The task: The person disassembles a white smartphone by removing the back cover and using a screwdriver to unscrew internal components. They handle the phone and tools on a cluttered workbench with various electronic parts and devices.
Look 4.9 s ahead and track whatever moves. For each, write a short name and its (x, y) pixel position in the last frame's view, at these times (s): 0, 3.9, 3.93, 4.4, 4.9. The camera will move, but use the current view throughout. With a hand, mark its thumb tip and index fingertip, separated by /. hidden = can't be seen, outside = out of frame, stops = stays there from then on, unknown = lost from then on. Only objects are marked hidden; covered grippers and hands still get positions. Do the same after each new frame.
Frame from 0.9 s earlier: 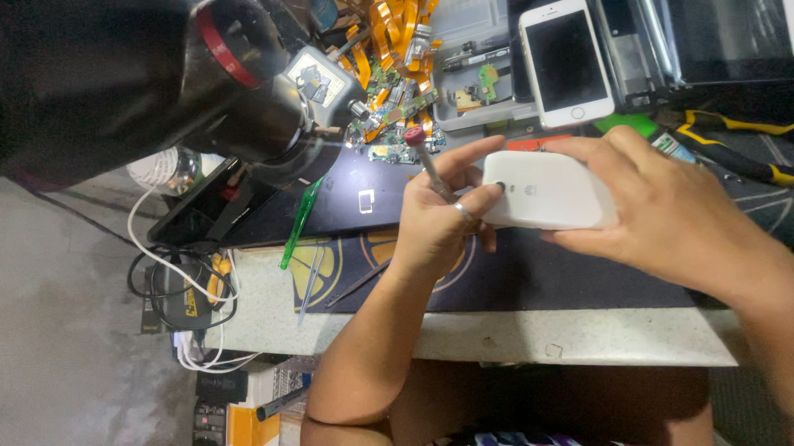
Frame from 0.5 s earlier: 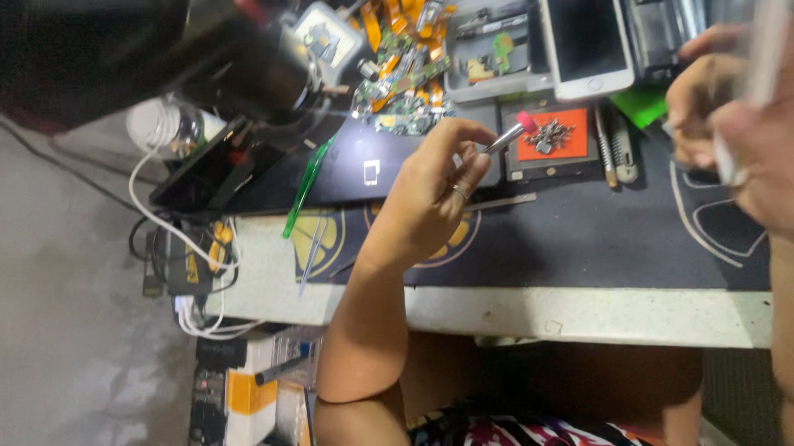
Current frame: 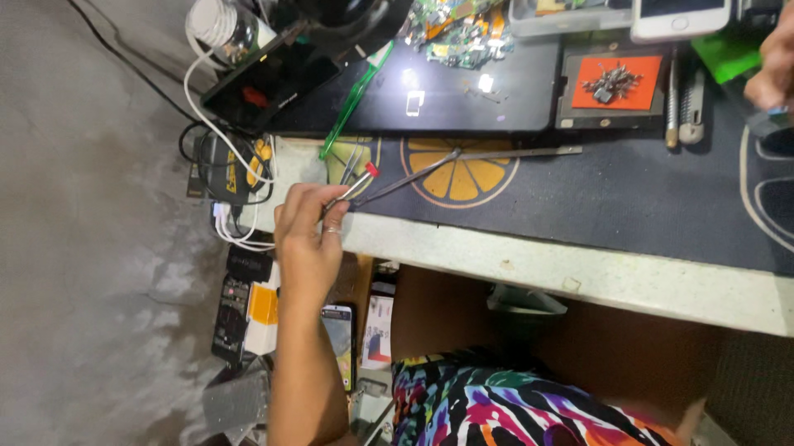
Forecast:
red-capped precision screwdriver: (351, 191) (393, 183) stops
left hand: (347, 202)/(346, 187) (345, 212)/(340, 210) (345, 213)/(341, 211) (470, 104)/(474, 98) (572, 47)/(577, 45)
right hand: (739, 41)/(738, 5) (692, 40)/(686, 24) (692, 40)/(686, 24) outside/(753, 45) outside

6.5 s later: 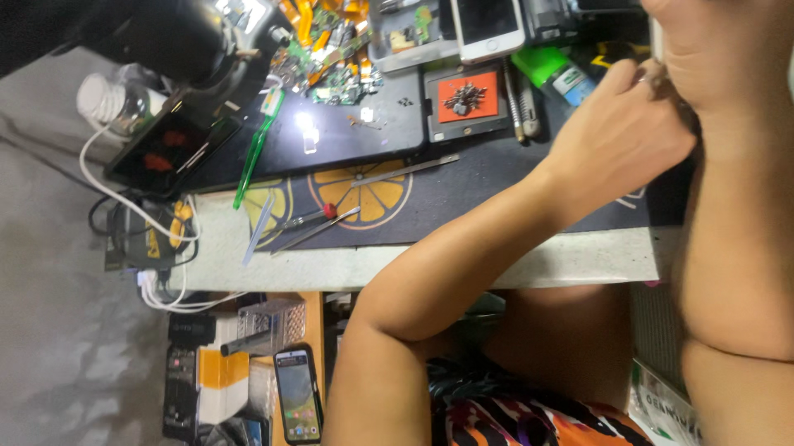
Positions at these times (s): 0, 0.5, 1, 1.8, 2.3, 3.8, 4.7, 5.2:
white Huawei smartphone: (656, 40) (666, 33) (623, 34) (555, 36) (573, 35) (536, 92) (463, 100) (505, 36)
white phone back cover: hidden hidden hidden (555, 36) (573, 35) (538, 92) (463, 100) (507, 36)
long metal pry tool: (316, 230) (316, 230) (316, 230) (316, 230) (316, 230) (316, 230) (326, 158) (350, 39)
thin flat metal strip: (404, 171) (404, 171) (404, 171) (404, 171) (377, 158) (316, 130) stops
left hand: (661, 126)/(656, 122) (655, 118)/(651, 115) (407, 87)/(415, 84) (378, 147)/(374, 149) (336, 171)/(335, 178) (285, 198)/(286, 191) (326, 172)/(315, 147) (379, 44)/(356, 18)
right hand: (665, 13)/(672, 21) (664, 22)/(664, 28) (605, 25)/(629, 10) (542, 73)/(569, 38) (549, 71)/(571, 77) (515, 89)/(504, 82) (461, 114)/(453, 77) (521, 39)/(507, 13)

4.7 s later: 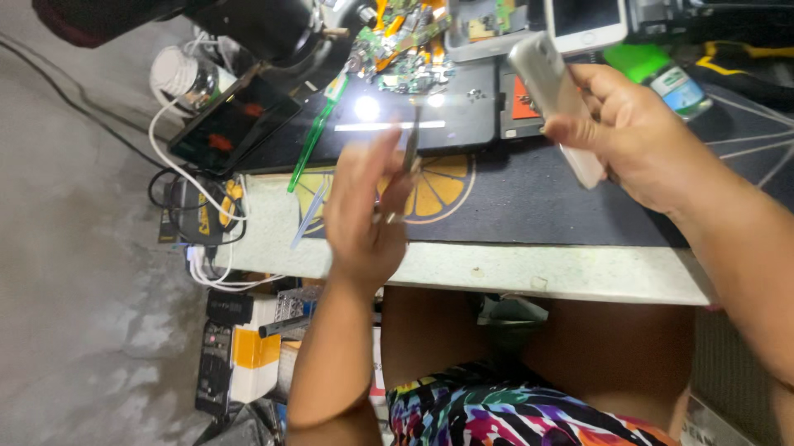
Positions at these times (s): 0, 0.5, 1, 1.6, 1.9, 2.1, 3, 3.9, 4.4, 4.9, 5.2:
white Huawei smartphone: (558, 109) (616, 42) (601, 39) (654, 41) (698, 22) outside outside (695, 28) (711, 17) (686, 17) (696, 14)
white phone back cover: (558, 109) (619, 42) (601, 39) (654, 41) (698, 22) outside outside (694, 24) (710, 10) (685, 12) (696, 10)
long metal pry tool: (407, 159) (449, 33) (449, 52) (474, 47) (495, 51) (505, 96) (519, 170) (567, 208) (509, 203) (512, 189) (511, 197)
left hand: (408, 174)/(404, 148) (485, 45)/(462, 14) (511, 65)/(472, 41) (528, 59)/(493, 30) (546, 66)/(532, 45) (573, 88)/(551, 74) (613, 132)/(564, 122) (622, 118)/(546, 178) (598, 129)/(540, 151) (582, 121)/(536, 142) (576, 122)/(534, 150)
right hand: (560, 125)/(545, 82) (638, 47)/(620, 17) (615, 60)/(643, 6) (650, 38)/outside outside outside outside (693, 28)/outside (633, 83)/outside (635, 79)/outside (645, 76)/outside

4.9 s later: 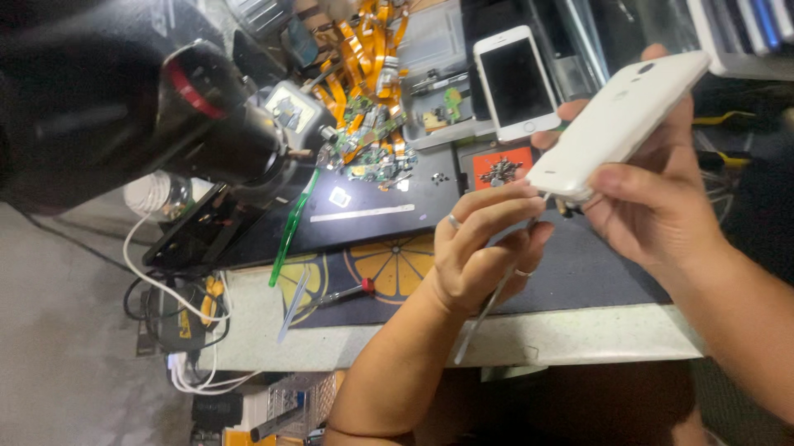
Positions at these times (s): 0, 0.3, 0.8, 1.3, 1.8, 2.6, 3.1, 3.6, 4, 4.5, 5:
white Huawei smartphone: (618, 129) (626, 128) (665, 137) (652, 139) (639, 138) (616, 134) (555, 134) (562, 169) (559, 165) (578, 153) (623, 122)
white phone back cover: (617, 125) (624, 125) (666, 133) (652, 135) (638, 135) (615, 132) (588, 142) (564, 152) (545, 159) (558, 146) (616, 110)
long metal pry tool: (499, 285) (498, 290) (506, 286) (512, 292) (509, 291) (512, 282) (429, 245) (457, 259) (479, 267) (490, 271) (447, 244)
left hand: (549, 221)/(513, 244) (544, 220)/(512, 249) (545, 209)/(521, 236) (554, 214)/(526, 245) (545, 213)/(527, 242) (548, 229)/(503, 245) (478, 182)/(444, 196) (507, 189)/(471, 207) (528, 201)/(489, 218) (537, 210)/(499, 221) (512, 195)/(485, 208)
right hand: (587, 179)/(643, 58) (594, 179)/(651, 58) (580, 205)/(753, 66) (615, 200)/(705, 48) (628, 187)/(674, 42) (624, 173)/(643, 54) (560, 186)/(688, 40) (531, 218)/(582, 109) (527, 217)/(557, 132) (540, 201)/(576, 131) (585, 160)/(556, 164)

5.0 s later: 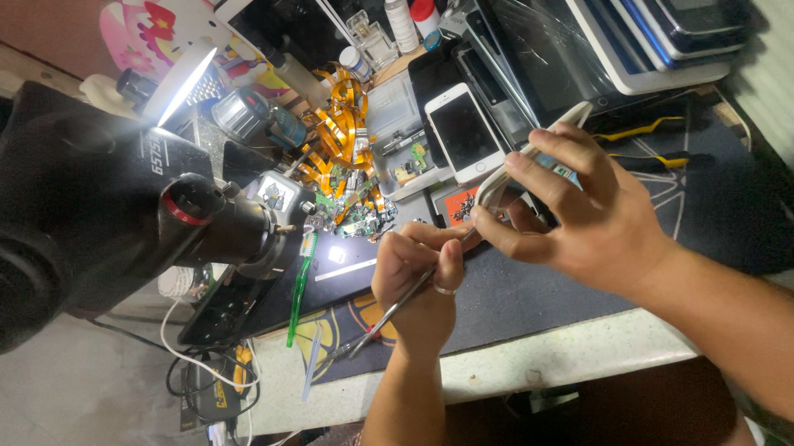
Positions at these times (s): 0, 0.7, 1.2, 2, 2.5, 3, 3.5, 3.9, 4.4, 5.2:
white Huawei smartphone: (527, 167) (529, 179) (503, 192) (507, 209) (504, 207) (492, 202) (499, 198) (517, 184) (530, 171) (536, 166)
white phone back cover: (519, 159) (516, 169) (491, 187) (492, 203) (488, 205) (479, 198) (486, 195) (510, 180) (523, 169) (528, 164)
long metal pry tool: (407, 295) (489, 329) (419, 306) (490, 345) (430, 325) (450, 317) (472, 320) (495, 321) (505, 319) (482, 318)
left hand: (454, 243)/(435, 257) (485, 240)/(475, 273) (457, 243)/(440, 270) (480, 252)/(466, 292) (463, 251)/(446, 285) (478, 243)/(457, 271) (493, 243)/(471, 267) (506, 242)/(491, 268) (507, 248)/(492, 280) (500, 241)/(481, 272)
right hand: (511, 201)/(479, 212) (506, 213)/(479, 207) (506, 224)/(485, 205) (490, 250)/(486, 208) (482, 255)/(493, 201) (486, 245)/(497, 180) (479, 235)/(499, 172) (500, 193)/(528, 147) (532, 171)/(559, 136) (535, 174)/(570, 124)

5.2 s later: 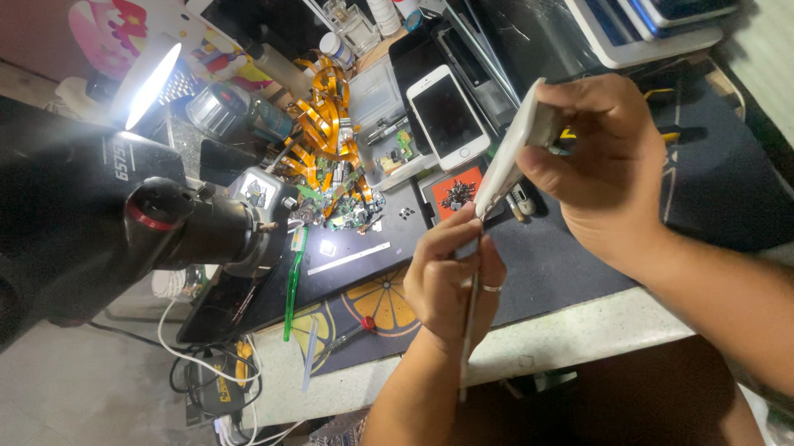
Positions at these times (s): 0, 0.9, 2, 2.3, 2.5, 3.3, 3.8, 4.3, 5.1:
white Huawei smartphone: (521, 149) (540, 151) (561, 151) (562, 151) (568, 148) (464, 262) (513, 173) (504, 177) (504, 177)
white phone back cover: (511, 147) (465, 150) (508, 292) (493, 299) (463, 276) (481, 286) stops
long metal pry tool: (471, 310) (440, 295) (530, 308) (491, 282) (448, 251) (381, 221) (415, 287) (457, 301) (511, 336)
left hand: (488, 230)/(470, 263) (449, 222)/(436, 247) (505, 294)/(535, 271) (474, 271)/(476, 271) (444, 251)/(442, 243) (400, 211)/(412, 203) (406, 292)/(455, 266) (507, 254)/(496, 248) (537, 259)/(521, 273)
right hand: (520, 158)/(554, 102) (587, 108)/(569, 63) (595, 93)/(569, 94) (601, 94)/(581, 93) (605, 92)/(582, 83) (474, 287)/(461, 271) (554, 110)/(488, 138) (539, 107)/(473, 151) (546, 106)/(475, 155)

